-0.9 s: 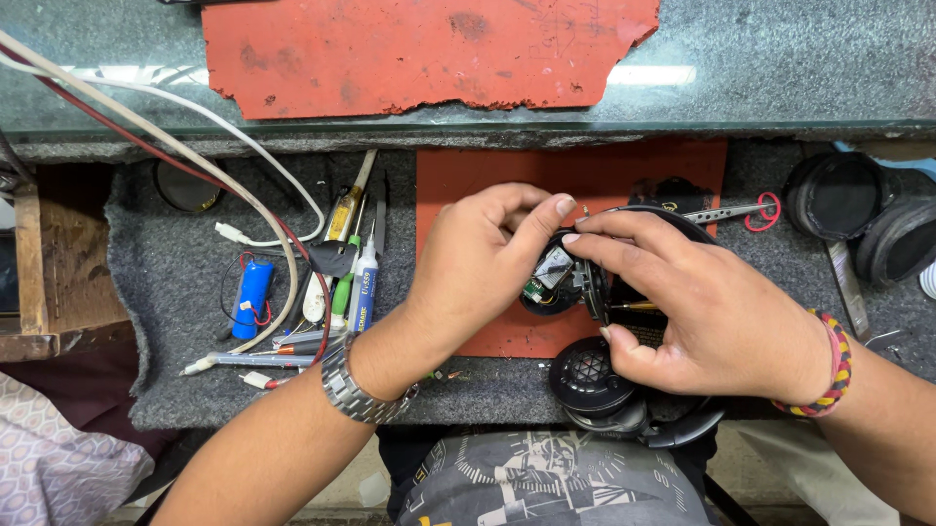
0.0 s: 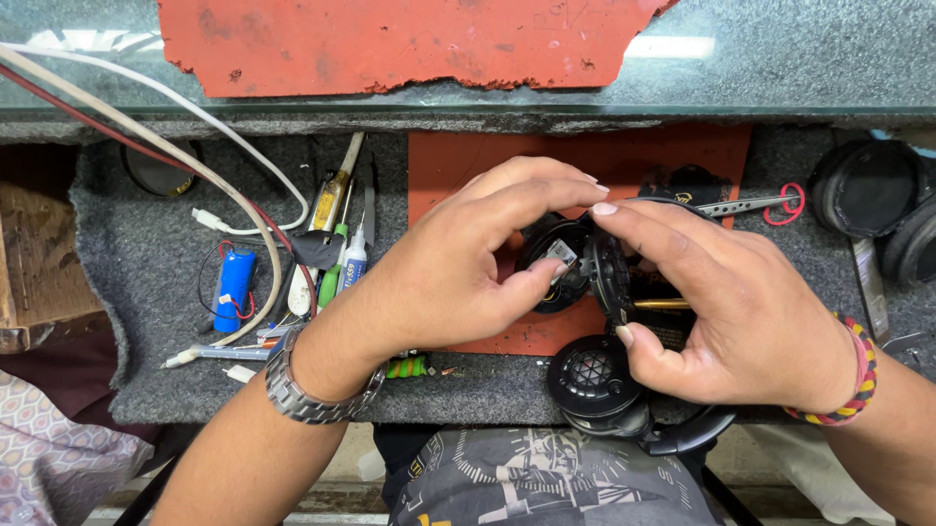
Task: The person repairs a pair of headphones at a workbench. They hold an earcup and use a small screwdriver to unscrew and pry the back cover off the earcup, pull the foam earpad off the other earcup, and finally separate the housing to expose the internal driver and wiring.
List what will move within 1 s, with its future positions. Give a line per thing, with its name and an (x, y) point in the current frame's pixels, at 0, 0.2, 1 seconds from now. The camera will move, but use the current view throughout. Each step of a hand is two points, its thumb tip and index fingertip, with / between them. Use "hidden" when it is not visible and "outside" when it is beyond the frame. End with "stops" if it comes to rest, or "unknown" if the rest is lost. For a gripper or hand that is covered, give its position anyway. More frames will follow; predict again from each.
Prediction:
round black speaker driver plate: (608, 278) (618, 268) (576, 223)
left hand: (559, 267)/(596, 193) (551, 286)/(597, 200) (542, 234)/(558, 193)
right hand: (627, 328)/(610, 210) (624, 320)/(612, 214) (603, 247)/(617, 173)

